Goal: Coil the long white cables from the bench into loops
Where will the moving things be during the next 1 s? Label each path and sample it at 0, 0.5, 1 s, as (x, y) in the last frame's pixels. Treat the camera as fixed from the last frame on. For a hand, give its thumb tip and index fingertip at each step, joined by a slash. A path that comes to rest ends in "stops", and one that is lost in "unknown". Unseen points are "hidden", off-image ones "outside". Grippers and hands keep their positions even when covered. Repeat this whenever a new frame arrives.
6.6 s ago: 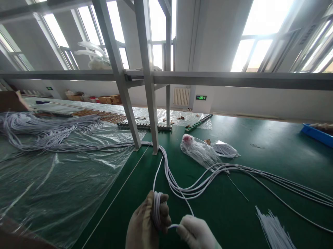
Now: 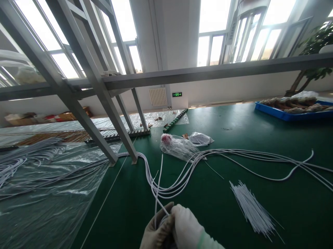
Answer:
long white cable: (165, 221) (173, 219) (170, 221)
left hand: (173, 209)/(169, 206) (167, 207)/(166, 205) (162, 210)/(163, 211)
right hand: (169, 233)/(168, 223) (174, 212)/(173, 208) (169, 214)/(171, 205)

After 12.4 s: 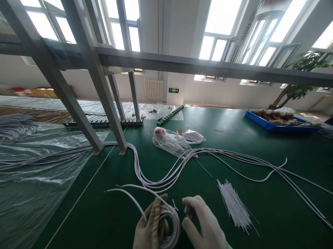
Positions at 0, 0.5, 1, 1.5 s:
long white cable: (171, 224) (171, 221) (168, 216) (171, 223)
left hand: (158, 200)/(164, 202) (167, 201)/(170, 206) (165, 212)/(163, 204) (162, 198)/(170, 196)
right hand: (180, 215)/(178, 203) (171, 210)/(171, 210) (176, 221)/(171, 216) (179, 214)/(170, 218)

